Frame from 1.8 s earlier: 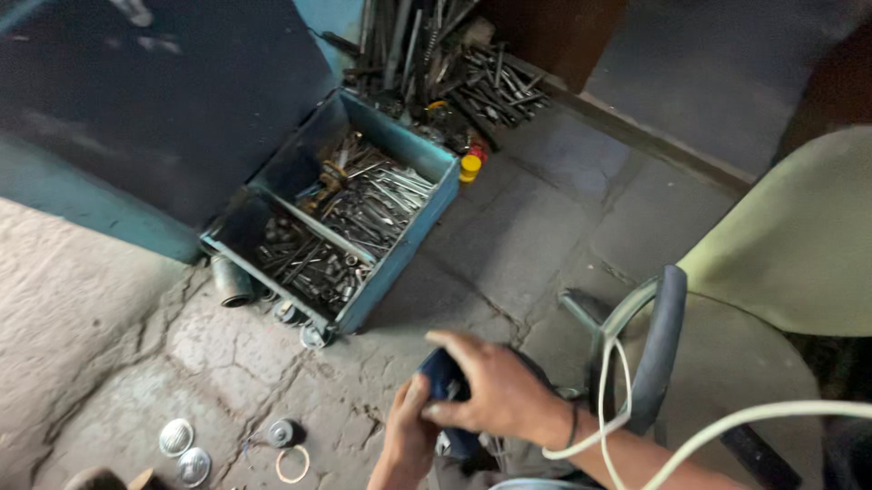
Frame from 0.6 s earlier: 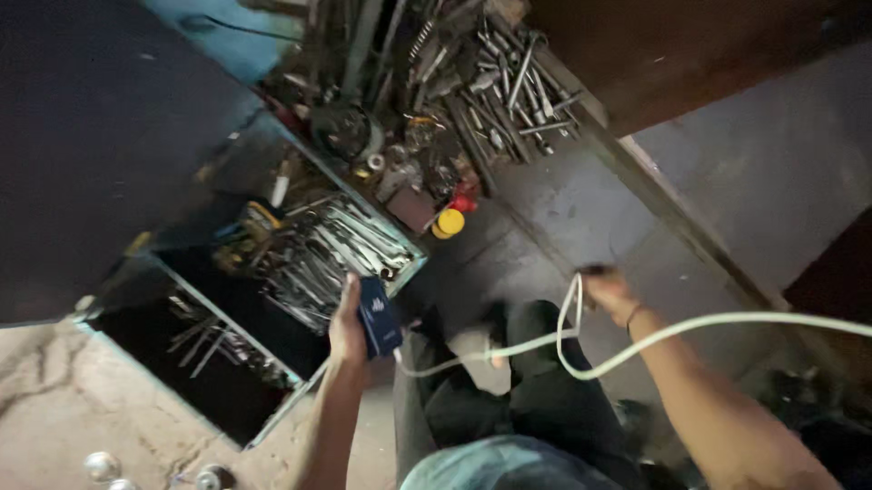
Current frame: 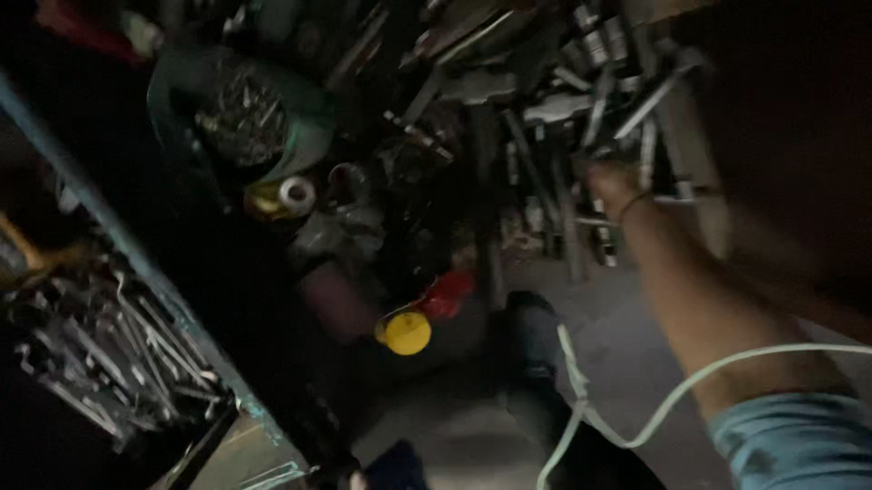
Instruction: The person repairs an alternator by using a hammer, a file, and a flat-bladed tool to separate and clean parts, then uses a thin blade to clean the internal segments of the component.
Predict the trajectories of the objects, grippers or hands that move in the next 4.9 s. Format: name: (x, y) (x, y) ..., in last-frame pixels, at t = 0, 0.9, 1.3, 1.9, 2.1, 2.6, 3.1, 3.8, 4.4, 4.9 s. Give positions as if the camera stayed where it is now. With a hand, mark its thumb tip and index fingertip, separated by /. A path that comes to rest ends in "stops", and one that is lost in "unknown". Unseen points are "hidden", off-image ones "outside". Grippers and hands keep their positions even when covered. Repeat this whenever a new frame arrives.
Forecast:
blue power bank with white cable: (395, 470) outside outside outside outside outside outside outside outside outside
steel claw hammer: (651, 102) outside hidden outside outside outside hidden hidden outside outside
steel ring spanner: hidden hidden hidden (237, 277) (237, 277) (163, 299) outside outside outside outside
left hand: (356, 361)/(394, 349) (200, 465)/(264, 436) outside outside outside outside outside outside outside outside
right hand: (587, 170)/(595, 165) (456, 476)/(451, 425) outside (288, 358)/(300, 351) (261, 284)/(274, 280) (234, 333)/(253, 344) (60, 344)/(85, 336) (85, 471)/(118, 448) outside outside

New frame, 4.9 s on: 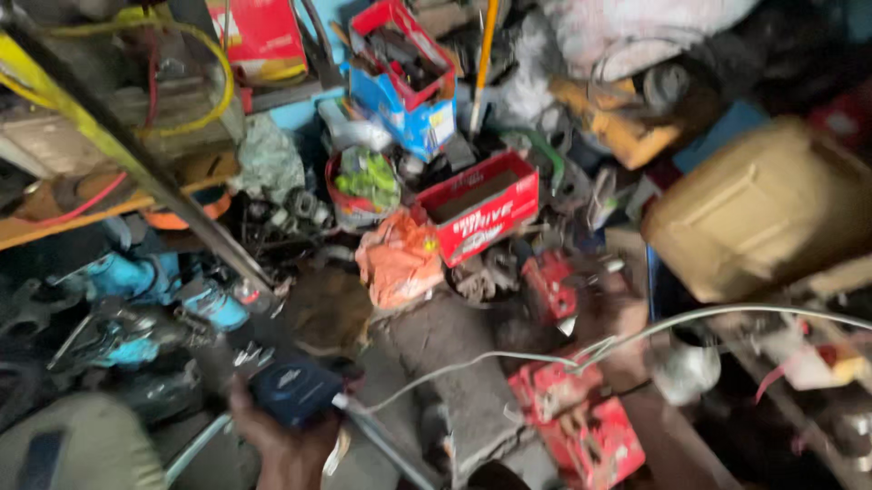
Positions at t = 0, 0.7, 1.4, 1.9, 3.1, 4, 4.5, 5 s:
blue power bank with white cable: (296, 391) (294, 60) (247, 44) (291, 59) (310, 169) (266, 210) (232, 224) (218, 234)
steel claw hammer: (368, 430) (424, 83) (379, 42) (359, 57) (285, 126) (258, 170) (231, 190) (151, 242)
steel ring spanner: (601, 420) outside outside outside (219, 128) (202, 139) (213, 138) (194, 170)
left hand: (234, 385)/(283, 362) (198, 57)/(253, 50) (176, 93)/(229, 85) (265, 79)/(276, 122) (315, 179)/(291, 188) (277, 227)/(250, 231) (247, 247)/(224, 248) (231, 257)/(213, 267)
right hand: (582, 279)/(577, 264) outside outside outside (257, 182)/(275, 186) (267, 189)/(283, 197) (257, 201)/(261, 208) (168, 247)/(170, 252)

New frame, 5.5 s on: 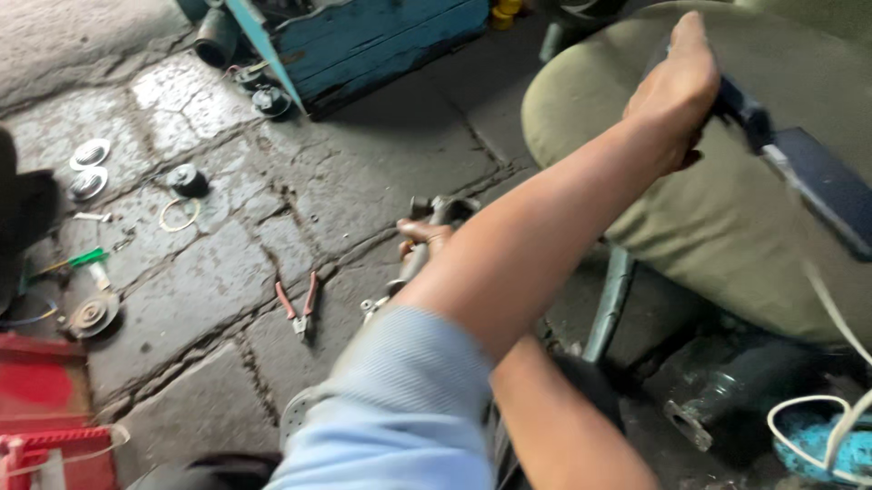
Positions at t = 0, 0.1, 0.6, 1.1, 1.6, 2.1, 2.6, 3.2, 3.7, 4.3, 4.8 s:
blue power bank with white cable: (736, 109) (738, 118) (786, 131) (805, 120) (761, 119) hidden hidden hidden hidden hidden hidden
steel claw hammer: (416, 259) (401, 259) (425, 244) (410, 246) (388, 285) (365, 325) (330, 386) (376, 383) (374, 397) (360, 402) (357, 401)
steel ring spanner: hidden hidden hidden (412, 309) (381, 391) (345, 484) (359, 488) outside (382, 480) (364, 474) (361, 472)
left hand: (687, 14)/(701, 82) (710, 15)/(717, 77) (763, 56)/(757, 90) (760, 126)/(763, 121) (708, 78)/(681, 58) (298, 303)/(310, 329) (303, 409)/(333, 460) (272, 459)/(285, 436) (289, 430)/(286, 424) (289, 421)/(293, 406) (298, 424)/(294, 408)
right hand: (396, 218)/(402, 246) (393, 205)/(397, 234) (387, 193)/(388, 217) (388, 195)/(393, 213) (362, 241)/(371, 252) (333, 318)/(341, 329) (315, 391)/(314, 373) (365, 404)/(365, 392) (362, 420)/(369, 406) (348, 424)/(355, 411) (348, 425)/(353, 413)

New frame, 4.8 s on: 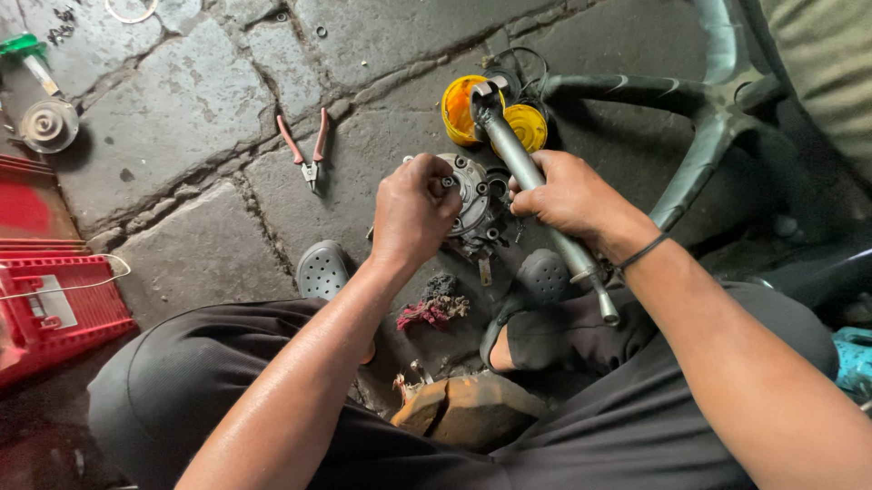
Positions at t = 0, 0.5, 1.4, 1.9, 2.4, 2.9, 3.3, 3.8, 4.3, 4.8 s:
steel claw hammer: (530, 180) (568, 174) (564, 137) (539, 187) (544, 202) (550, 197) (546, 190) (530, 181) (531, 184) (534, 168)
steel ring spanner: (590, 275) (617, 213) (510, 209) stops
left hand: (450, 191)/(443, 170) (438, 177)/(427, 161) (443, 175)/(429, 158) (455, 159)/(442, 151) (464, 163)/(459, 150) (472, 163)/(457, 150) (470, 159)/(457, 147) (468, 154)/(456, 141) (462, 149)/(454, 140) (466, 145)/(453, 137)
right hand: (517, 207)/(516, 193) (562, 196)/(572, 176) (552, 161)/(549, 151) (534, 190)/(549, 214) (533, 213)/(555, 230) (543, 209)/(552, 223) (520, 188)/(543, 188) (508, 189)/(528, 171) (504, 183)/(528, 172) (509, 168)/(530, 163)

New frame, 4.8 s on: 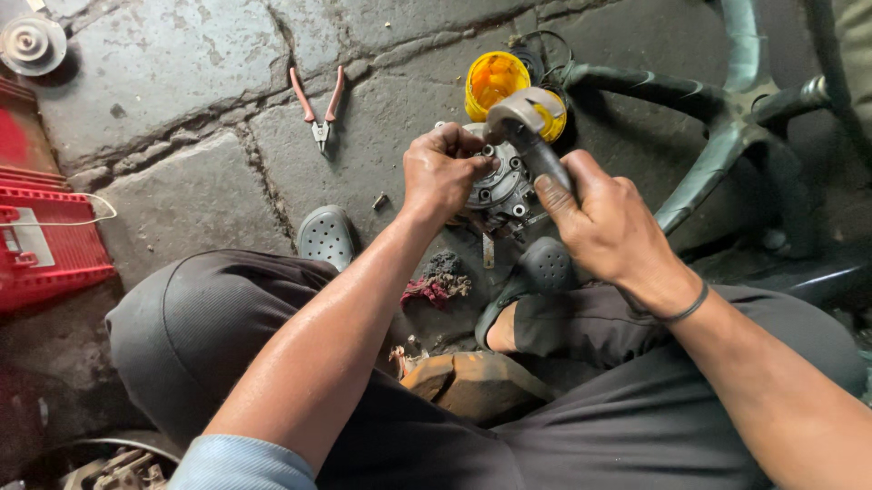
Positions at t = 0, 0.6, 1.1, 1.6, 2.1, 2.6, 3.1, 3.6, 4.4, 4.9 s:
steel claw hammer: (563, 188) (556, 190) (565, 181) (554, 187) (558, 187) (553, 186) (553, 197) (545, 209) (542, 203) (547, 199)
left hand: (495, 159)/(484, 149) (487, 158)/(484, 148) (494, 156)/(481, 144) (493, 159)/(488, 137) (495, 158)/(483, 145) (490, 160)/(480, 149) (491, 167)/(482, 154) (487, 178)/(484, 165) (489, 176)/(482, 155) (490, 170)/(484, 153)
right hand: (542, 182)/(559, 184) (534, 186)/(556, 185) (544, 176)/(556, 173) (534, 184)/(552, 184) (538, 181)/(557, 181) (531, 183)/(559, 182) (532, 192)/(554, 192) (527, 207)/(552, 209) (522, 203)/(553, 205) (529, 199)/(556, 197)

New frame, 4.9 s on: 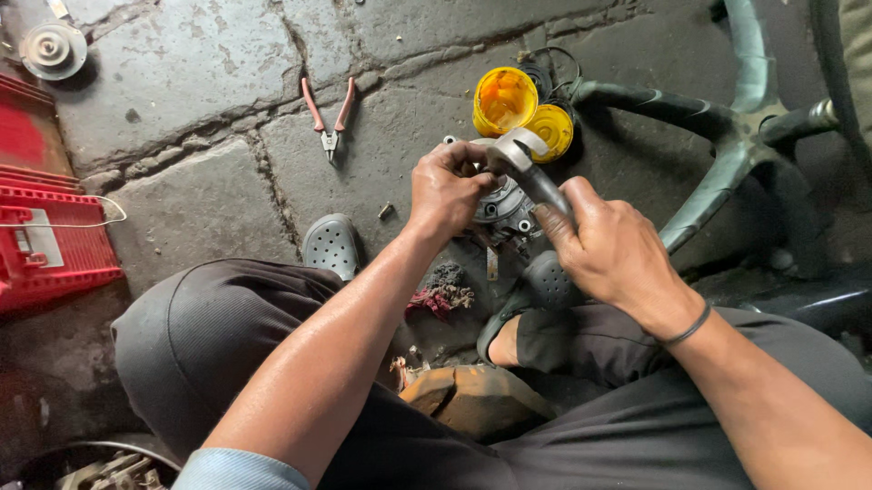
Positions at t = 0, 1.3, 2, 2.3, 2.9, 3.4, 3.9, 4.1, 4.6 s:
steel claw hammer: (559, 210) (563, 194) (561, 187) (560, 187) (591, 169) (620, 142) (635, 246) (595, 281) (572, 258)
left hand: (500, 178)/(494, 160) (494, 170)/(486, 155) (501, 164)/(489, 153) (499, 162)/(484, 152) (493, 163)/(480, 147) (486, 150)/(476, 135) (476, 138)/(471, 156) (489, 135)/(477, 153) (474, 128)/(462, 141)
right hand: (540, 210)/(567, 206) (547, 195)/(566, 201) (539, 189)/(561, 184) (537, 189)/(561, 184) (568, 165)/(581, 178) (592, 135)/(604, 151) (626, 250)/(645, 249) (568, 301)/(582, 298) (535, 323)/(545, 311)

